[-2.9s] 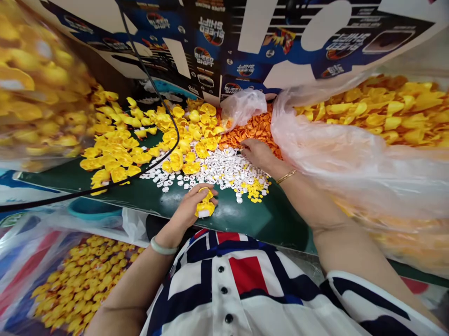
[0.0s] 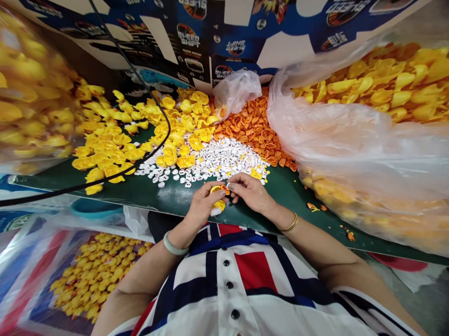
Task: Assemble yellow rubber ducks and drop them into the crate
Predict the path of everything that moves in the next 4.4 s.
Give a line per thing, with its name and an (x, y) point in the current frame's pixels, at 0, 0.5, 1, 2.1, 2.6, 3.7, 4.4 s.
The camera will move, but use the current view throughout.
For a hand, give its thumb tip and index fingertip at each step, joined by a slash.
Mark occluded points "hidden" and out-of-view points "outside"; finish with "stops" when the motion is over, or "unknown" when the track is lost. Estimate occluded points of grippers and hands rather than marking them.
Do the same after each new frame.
yellow duck half shell with white sticker: (217, 201) (217, 199) (214, 195) (203, 204) (188, 192) (210, 181) (210, 183)
orange duck beak: (225, 189) (223, 185) (227, 189) (211, 191) (193, 180) (215, 170) (215, 172)
white duck eye piece: (228, 185) (225, 180) hidden (207, 187) hidden hidden hidden
left hand: (226, 191)/(224, 184) (223, 186)/(222, 182) (210, 172)/(219, 181) (196, 185)/(208, 183) (177, 173)/(194, 173) (206, 164)/(212, 163) (206, 167)/(210, 166)
right hand: (228, 185)/(228, 184) (226, 191)/(222, 179) (229, 194)/(227, 184) (220, 195)/(211, 184) (218, 169)/(219, 173) (240, 188)/(242, 188) (221, 196)/(222, 195)

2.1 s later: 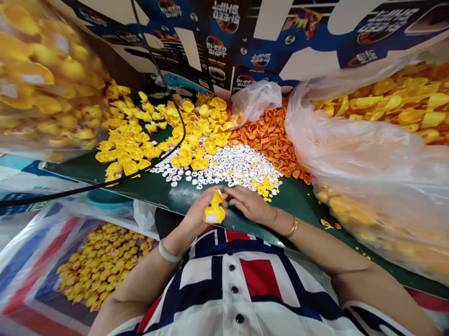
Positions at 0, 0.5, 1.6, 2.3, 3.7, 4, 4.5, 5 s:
yellow duck half shell with white sticker: (215, 208) (201, 195) (223, 186) (223, 188) (214, 184) (215, 187) (215, 188) (207, 191)
orange duck beak: (224, 196) (207, 184) (229, 176) (229, 177) (221, 173) (221, 176) (222, 176) (212, 179)
yellow duck half shell with white sticker: hidden hidden hidden hidden (232, 124) (252, 137) (250, 141) (248, 145)
plain yellow duck half shell: hidden hidden hidden hidden hidden hidden (214, 138) (244, 208)
left hand: (211, 189)/(220, 188) (193, 175)/(208, 177) (222, 169)/(227, 168) (221, 172)/(224, 171) (211, 167)/(218, 166) (212, 170)/(218, 168) (212, 172)/(218, 169) (201, 176)/(211, 173)
right hand: (232, 201)/(224, 189) (231, 175)/(231, 178) (252, 195)/(252, 196) (233, 202)/(233, 201) (242, 128)/(238, 124) (262, 136)/(256, 135) (219, 144)/(220, 144) (243, 199)/(251, 204)

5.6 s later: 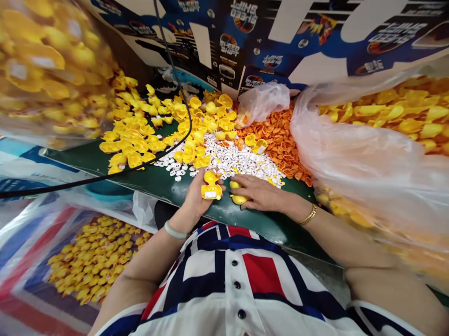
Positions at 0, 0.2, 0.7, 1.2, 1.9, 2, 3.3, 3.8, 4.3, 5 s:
yellow duck half shell with white sticker: (211, 187) (217, 187) (216, 189) (219, 191) (224, 191) (222, 189) (59, 241) hidden hidden hidden
orange duck beak: (218, 176) hidden hidden hidden hidden (229, 183) (65, 230) hidden hidden hidden
yellow duck half shell with white sticker: (255, 143) (255, 143) (255, 143) (255, 143) (255, 143) (255, 143) (255, 143) (251, 140) (229, 171) (218, 186)
plain yellow duck half shell: (238, 194) (236, 179) (221, 184) (224, 186) (225, 185) (223, 186) (59, 239) hidden hidden hidden
left hand: (203, 166)/(217, 171) (205, 163)/(224, 170) (208, 165)/(228, 172) (210, 165)/(230, 173) (229, 192)/(227, 172) (226, 196)/(224, 175) (96, 223)/(69, 221) (212, 181)/(214, 184) (230, 167)/(225, 158) (222, 172)/(220, 175)
right hand: (241, 210)/(232, 192) (231, 198)/(227, 177) (219, 199)/(214, 183) (224, 201)/(219, 186) (226, 195)/(226, 175) (222, 197)/(223, 182) (218, 180)/(216, 183) (244, 152)/(245, 145) (240, 166)/(239, 166) (231, 142)/(229, 145)

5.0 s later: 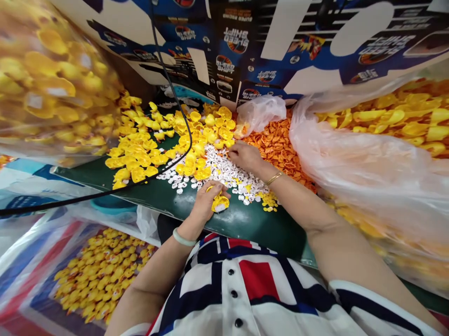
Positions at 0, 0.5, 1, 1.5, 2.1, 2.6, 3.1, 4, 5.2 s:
yellow duck half shell with white sticker: (218, 200) (216, 217) (213, 216) (216, 210) (221, 214) (221, 209) (220, 210) (214, 215) (209, 193)
orange duck beak: hidden (226, 207) (221, 201) (225, 201) (229, 196) hidden hidden (225, 205) (215, 181)
white duck eye piece: hidden hidden hidden hidden (231, 191) hidden hidden (221, 199) hidden
left hand: (223, 184)/(221, 187) (228, 208)/(224, 204) (222, 201)/(220, 197) (227, 204)/(224, 197) (225, 194)/(227, 196) (222, 184)/(227, 193) (222, 183)/(228, 194) (214, 202)/(222, 193) (203, 175)/(211, 175)
right hand: (231, 152)/(229, 155) (232, 201)/(230, 205) (233, 191)/(230, 191) (230, 199)/(227, 202) (230, 199)/(227, 190) (228, 208)/(227, 202) (228, 206)/(226, 200) (236, 201)/(230, 195) (232, 192)/(232, 194)

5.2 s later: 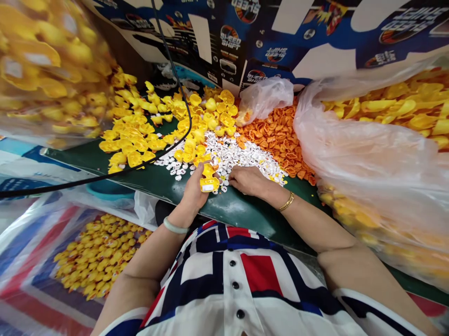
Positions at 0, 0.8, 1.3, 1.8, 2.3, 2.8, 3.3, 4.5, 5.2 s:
yellow duck half shell with white sticker: (209, 179) (209, 179) (190, 183) (201, 184) (207, 182) (208, 186) (210, 188) (212, 182) (207, 188)
orange duck beak: (215, 168) (202, 170) (194, 172) (203, 170) (213, 168) hidden hidden (209, 166) hidden
plain yellow duck half shell: hidden hidden (197, 156) (221, 166) (225, 184) (216, 179) (213, 182) (215, 182) (208, 187)
left hand: (203, 161)/(211, 162) (202, 164)/(209, 165) (182, 171)/(190, 168) (194, 168)/(201, 167) (204, 165)/(209, 163) (198, 160)/(219, 166) (200, 163)/(220, 169) (211, 179)/(210, 164) (201, 168)/(205, 172)
right hand: (231, 180)/(231, 183) (218, 196)/(214, 195) (201, 168)/(201, 161) (235, 168)/(234, 168) (228, 199)/(221, 180) (221, 193)/(218, 177) (216, 193)/(216, 187) (212, 198)/(217, 173) (206, 204)/(210, 179)

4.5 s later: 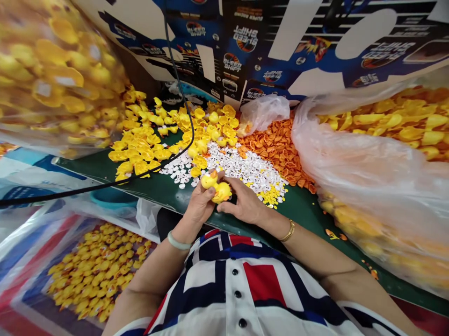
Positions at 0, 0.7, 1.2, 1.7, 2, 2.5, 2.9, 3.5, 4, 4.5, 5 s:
yellow duck half shell with white sticker: (217, 189) (211, 196) (63, 297) hidden hidden hidden hidden hidden hidden hidden hidden
plain yellow duck half shell: (220, 189) (212, 195) (63, 296) hidden hidden hidden hidden hidden hidden hidden hidden
yellow duck half shell with white sticker: hidden hidden hidden hidden hidden (232, 134) (227, 146) (237, 169) (235, 183) (231, 220) (213, 212)
yellow duck half shell: hidden hidden hidden hidden hidden (208, 130) (199, 140) (204, 153) (196, 159) stops
left hand: (216, 187)/(214, 173) (206, 177)/(209, 180) (132, 218)/(126, 212) (210, 137)/(212, 131) (220, 136)/(221, 130) (206, 133)/(206, 131) (196, 130)/(195, 133) (197, 149)/(196, 141) (195, 163)/(193, 150) (236, 220)/(243, 212) (214, 203)/(219, 198)
right hand: (217, 205)/(220, 181) (211, 211)/(214, 187) (206, 177)/(205, 175) (237, 149)/(234, 150) (247, 163)/(244, 164) (228, 153)/(230, 149) (233, 151)/(233, 154) (247, 175)/(244, 175) (247, 192)/(244, 190) (245, 202)/(239, 202) (243, 150)/(244, 154)

